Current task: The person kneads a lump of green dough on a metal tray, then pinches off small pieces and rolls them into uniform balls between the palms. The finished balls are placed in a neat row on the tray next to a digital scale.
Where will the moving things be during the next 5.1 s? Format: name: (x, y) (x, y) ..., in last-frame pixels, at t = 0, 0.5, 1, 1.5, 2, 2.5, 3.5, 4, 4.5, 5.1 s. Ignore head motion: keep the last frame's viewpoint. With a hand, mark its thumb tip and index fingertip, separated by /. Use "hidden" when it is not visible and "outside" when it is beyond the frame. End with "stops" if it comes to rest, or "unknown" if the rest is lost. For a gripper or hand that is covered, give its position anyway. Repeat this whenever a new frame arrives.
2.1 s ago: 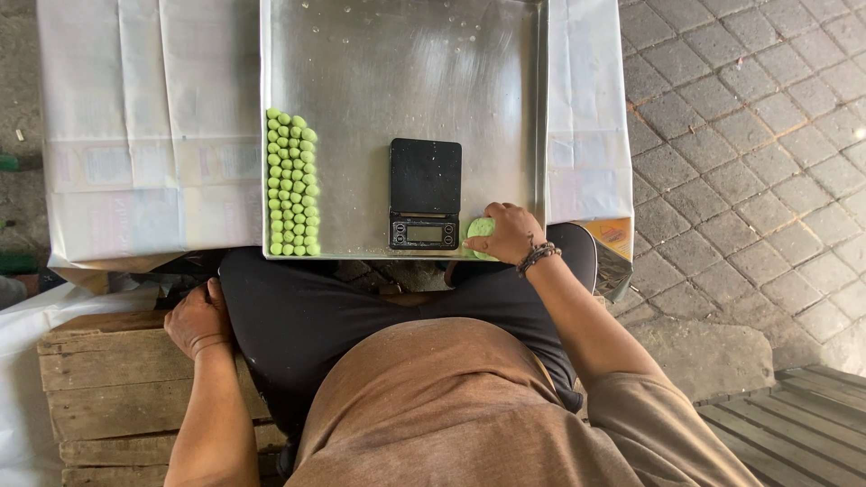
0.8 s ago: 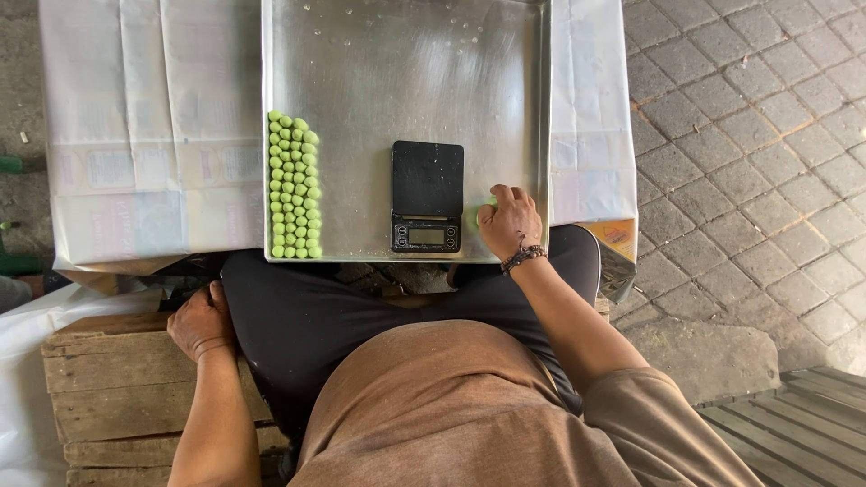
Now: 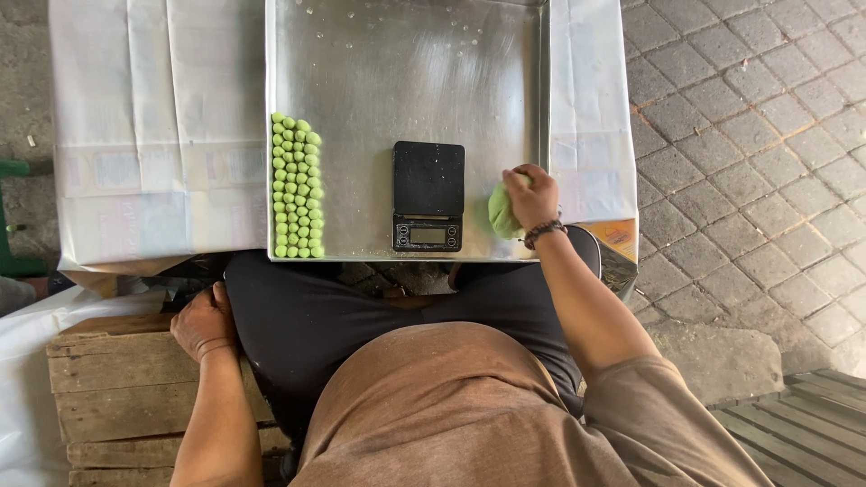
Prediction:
large lump of green dough: (505, 211) (500, 225) (492, 226) (499, 218) (494, 222) (492, 235) (492, 228) (504, 209) (487, 220) (487, 209)
right hand: (500, 176)/(506, 175) (485, 213)/(504, 208) (488, 189)/(495, 183) (485, 225)/(497, 185) (493, 213)/(492, 199) (489, 242)/(480, 231) (480, 197)/(498, 201) (505, 199)/(509, 187) (483, 207)/(494, 204) (483, 169)/(492, 176)

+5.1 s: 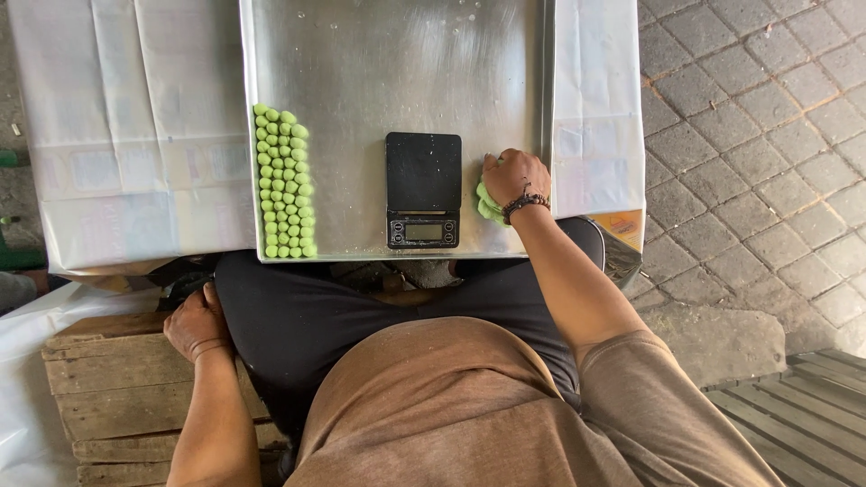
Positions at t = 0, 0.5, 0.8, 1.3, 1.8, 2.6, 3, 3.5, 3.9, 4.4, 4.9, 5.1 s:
large lump of green dough: (491, 202) (488, 225) (478, 222) (484, 219) (483, 203) (462, 208) (444, 207) (417, 210) (421, 206) (451, 229) stops
left hand: (208, 284)/(206, 301) (203, 288)/(206, 305) (203, 291)/(205, 309) (204, 292)/(207, 307) (205, 285)/(207, 304) (209, 292)/(209, 312) (201, 278)/(207, 297) (196, 274)/(203, 292) (197, 281)/(205, 298) (201, 280)/(204, 282) (253, 282)/(262, 310) (342, 288)/(338, 315)
right hand: (487, 159)/(496, 165) (505, 218)/(509, 220) (475, 216)/(490, 216) (484, 186)/(494, 204) (497, 201)/(500, 196) (470, 173)/(487, 177) (490, 164)/(496, 163) (443, 196)/(462, 184) (445, 172)/(467, 200) (466, 187)/(482, 163) (491, 201)/(494, 208) (489, 194)/(492, 194)

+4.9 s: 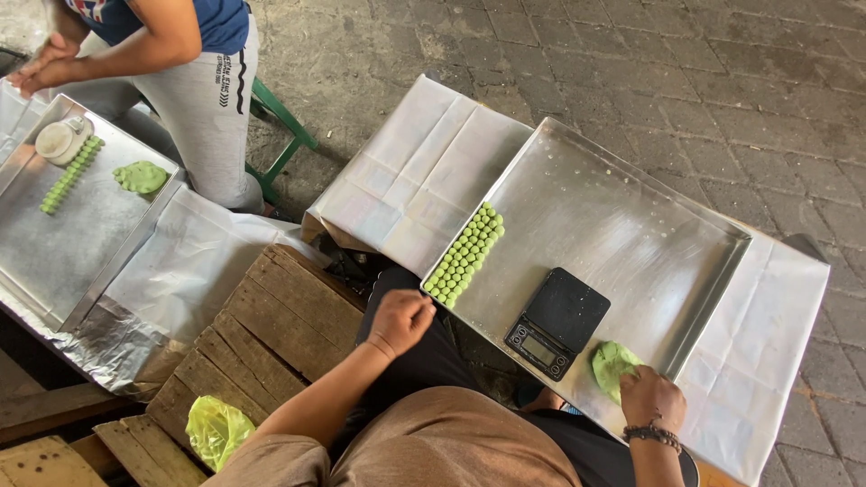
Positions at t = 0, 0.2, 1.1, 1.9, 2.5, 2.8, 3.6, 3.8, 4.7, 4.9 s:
large lump of green dough: (616, 368) (614, 368) (622, 375) (623, 374) (629, 378) (624, 380) (644, 402) stops
small piece of green dough: hidden hidden hidden hidden hidden hidden hidden (598, 342) (576, 352) (579, 351)
left hand: (431, 301)/(418, 324) (479, 352)/(459, 370) (497, 356)/(470, 364) (489, 341)/(488, 328) (490, 349)/(484, 336) (490, 344)/(476, 341) (489, 344)/(473, 345) (492, 346)/(477, 342) (485, 367)/(475, 364) (483, 367)/(476, 364)
right hand: (634, 378)/(630, 387) (635, 372)/(635, 374) (650, 383)/(638, 383) (641, 386)/(639, 388) (651, 395)/(645, 390) (652, 405)/(636, 398) (640, 372)/(643, 361) (580, 341)/(584, 338) (577, 358)/(576, 349) (613, 368)/(610, 360)

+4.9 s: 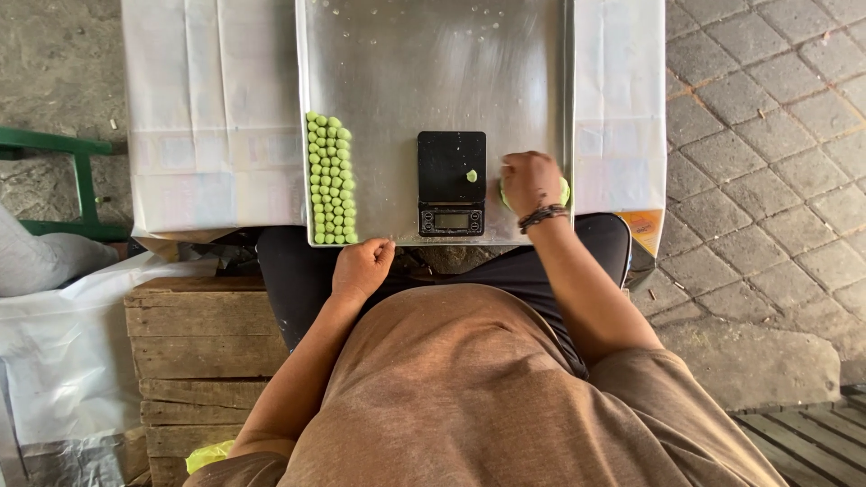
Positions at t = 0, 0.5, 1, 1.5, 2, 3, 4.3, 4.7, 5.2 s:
large lump of green dough: (536, 193) (525, 191) (527, 189) (528, 189) (541, 172) stops
left hand: (395, 245)/(390, 246) (394, 244)/(391, 245) (396, 240)/(392, 243) (395, 241)/(392, 242) (397, 240)/(392, 244) (426, 168)/(427, 133) (495, 225)/(494, 119) (518, 262)/(533, 156) (518, 258)/(534, 159)
right hand: (504, 170)/(498, 165) (544, 187)/(540, 188) (552, 182)/(545, 179) (552, 190)/(547, 195) (496, 181)/(493, 174) (415, 195)/(420, 201) (536, 143)/(454, 107) (520, 150)/(453, 88) (523, 124)/(440, 112)

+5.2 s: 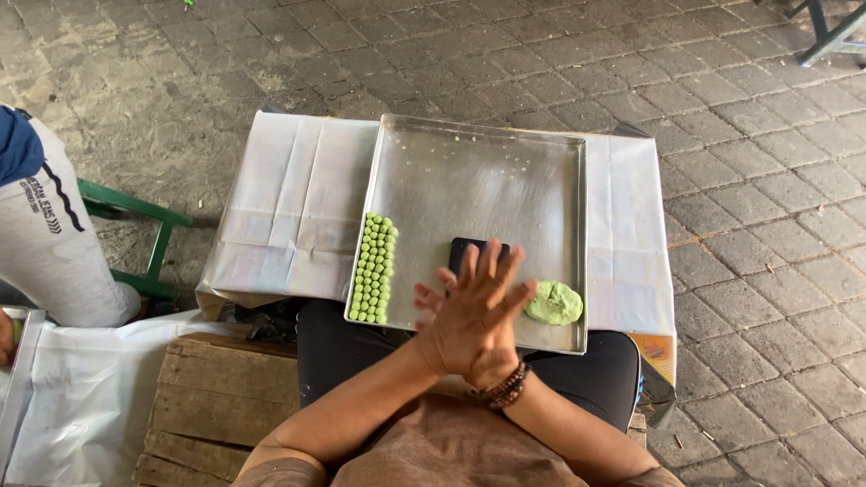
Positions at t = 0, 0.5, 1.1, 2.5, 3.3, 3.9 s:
left hand: (523, 369)/(540, 285) (523, 359)/(532, 279) (520, 347)/(529, 274) (503, 327)/(507, 256) (505, 334)/(515, 260) (502, 314)/(505, 243)
right hand: (534, 257)/(468, 240) (549, 326)/(525, 254) (516, 359)/(515, 275) (545, 278)/(510, 235) (567, 267)/(524, 235) (543, 246)/(480, 215)

